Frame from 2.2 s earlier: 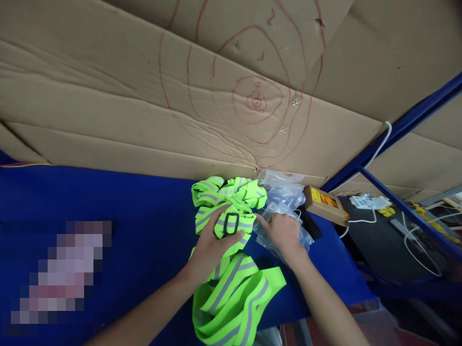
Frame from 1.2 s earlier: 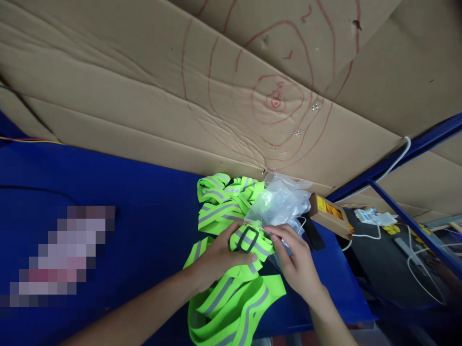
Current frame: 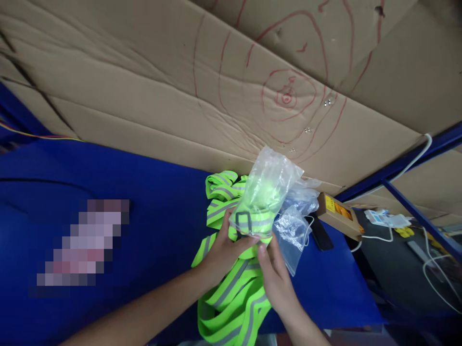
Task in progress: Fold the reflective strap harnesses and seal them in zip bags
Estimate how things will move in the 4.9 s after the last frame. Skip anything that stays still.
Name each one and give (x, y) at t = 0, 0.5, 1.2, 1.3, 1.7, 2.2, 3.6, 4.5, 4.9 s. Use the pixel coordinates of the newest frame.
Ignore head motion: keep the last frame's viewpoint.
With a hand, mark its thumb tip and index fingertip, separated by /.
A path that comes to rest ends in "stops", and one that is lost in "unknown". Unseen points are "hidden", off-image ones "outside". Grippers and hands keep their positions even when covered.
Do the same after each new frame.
rolled neon reflective harness: (251, 225) (248, 229) (255, 220) (255, 220) (258, 223) (255, 216) (244, 215) (247, 240) (244, 238)
clear zip bag: (266, 190) (252, 190) (257, 184) (254, 184) (255, 186) (244, 189) (245, 215) (250, 239) (247, 238)
left hand: (259, 232)/(243, 207) (244, 216)/(244, 206) (248, 213)/(253, 201) (251, 216)/(253, 202) (254, 217)/(256, 205) (260, 234)/(258, 211) (262, 234)/(265, 230) (261, 245)/(269, 221) (260, 245)/(268, 221)
right hand: (260, 245)/(262, 223) (254, 232)/(258, 214) (261, 227)/(266, 208) (263, 226)/(266, 207) (268, 227)/(262, 214) (264, 227)/(272, 215) (259, 228)/(264, 212) (257, 228)/(274, 222) (252, 223)/(266, 220)

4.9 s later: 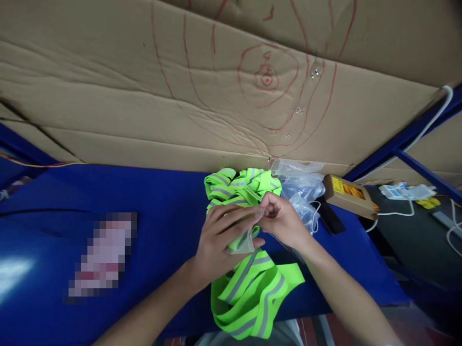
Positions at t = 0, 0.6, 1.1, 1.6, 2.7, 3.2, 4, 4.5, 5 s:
rolled neon reflective harness: (242, 235) (244, 230) (250, 223) (256, 223) (239, 225) (232, 231) (260, 253) (259, 250) (258, 247)
clear zip bag: (244, 235) (246, 229) (252, 223) (258, 222) (242, 218) (231, 222) (260, 246) stops
loose neon reflective harness: (251, 293) (251, 293) (251, 293) (251, 293) (251, 293) (230, 259) (206, 220) stops
left hand: (260, 240)/(263, 216) (264, 250)/(257, 202) (265, 247)/(261, 205) (264, 237)/(263, 205) (221, 196)/(232, 199) (186, 189)/(198, 188) (246, 216)/(256, 219) (244, 216)/(255, 217) (243, 219)/(255, 220)
right hand: (247, 219)/(263, 214) (253, 207)/(265, 206) (273, 213)/(276, 205) (279, 214)/(279, 219) (275, 254)/(269, 245) unknown

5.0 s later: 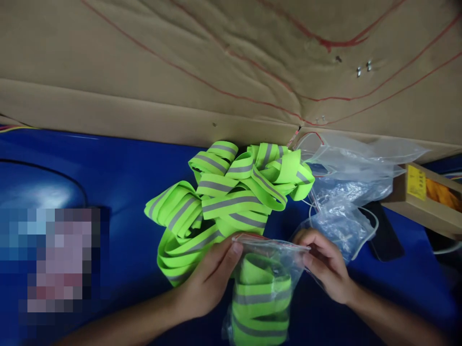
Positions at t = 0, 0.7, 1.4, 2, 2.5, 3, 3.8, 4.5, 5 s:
rolled neon reflective harness: (261, 300) (244, 342) (246, 319) (247, 319) (246, 322) (243, 334) (246, 337) (245, 342) (246, 337)
clear zip bag: (263, 290) (256, 332) (251, 310) (251, 308) (249, 312) (247, 324) (250, 328) (249, 333) (248, 327)
left hand: (241, 242)/(262, 239) (281, 299)/(273, 304) (254, 261)/(257, 274) (250, 255)/(256, 265) (249, 256)/(259, 262) (259, 271)/(263, 272) (269, 289)/(271, 283) (269, 294)/(272, 289) (261, 283)/(263, 283)
right hand: (301, 253)/(302, 258) (279, 290)/(276, 278) (282, 296)/(277, 278) (284, 290)/(297, 291) (284, 288)/(290, 290) (279, 290)/(284, 290) (279, 289)/(281, 291) (279, 295)/(281, 294) (280, 291)/(284, 288)

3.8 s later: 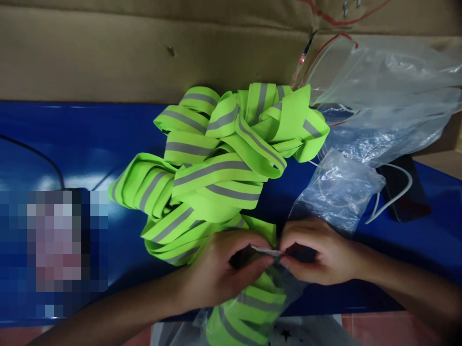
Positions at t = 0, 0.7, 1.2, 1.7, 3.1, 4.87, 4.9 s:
rolled neon reflective harness: (245, 308) (245, 311) (244, 309) (245, 308) (253, 304) (44, 139) (40, 136)
clear zip bag: (250, 299) (249, 302) (247, 299) (247, 300) (255, 296) (11, 123) (6, 119)
left hand: (270, 260)/(272, 255) (271, 264)/(273, 260) (261, 256)/(263, 256) stops
right hand: (281, 259)/(283, 261) (281, 264)/(284, 264) (283, 261)/(286, 259) (284, 261)/(289, 263) (282, 266)/(294, 262) (300, 222)/(292, 234) (299, 223)/(292, 234)

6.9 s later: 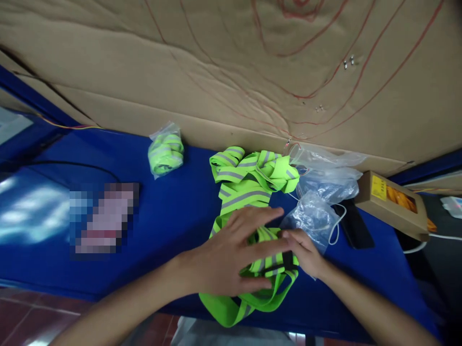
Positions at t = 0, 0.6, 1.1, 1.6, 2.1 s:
loose neon reflective harness: (254, 269) (242, 270) (250, 281) (243, 273) (243, 311)
left hand: (270, 287)/(295, 245) (259, 222)/(255, 205) (263, 273)/(273, 258) (193, 262)/(224, 259) (253, 270)/(272, 239)
right hand: (283, 232)/(292, 252) (276, 258)/(275, 230) (285, 278)/(277, 221) (273, 243)/(281, 209) (272, 276)/(263, 265)

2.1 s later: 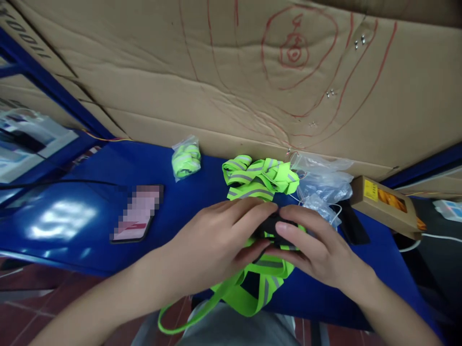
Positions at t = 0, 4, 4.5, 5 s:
loose neon reflective harness: (256, 269) (246, 265) (247, 273) (272, 280)
left hand: (264, 237)/(277, 212) (231, 266)/(244, 259) (228, 261)/(238, 254) (228, 234)/(234, 222)

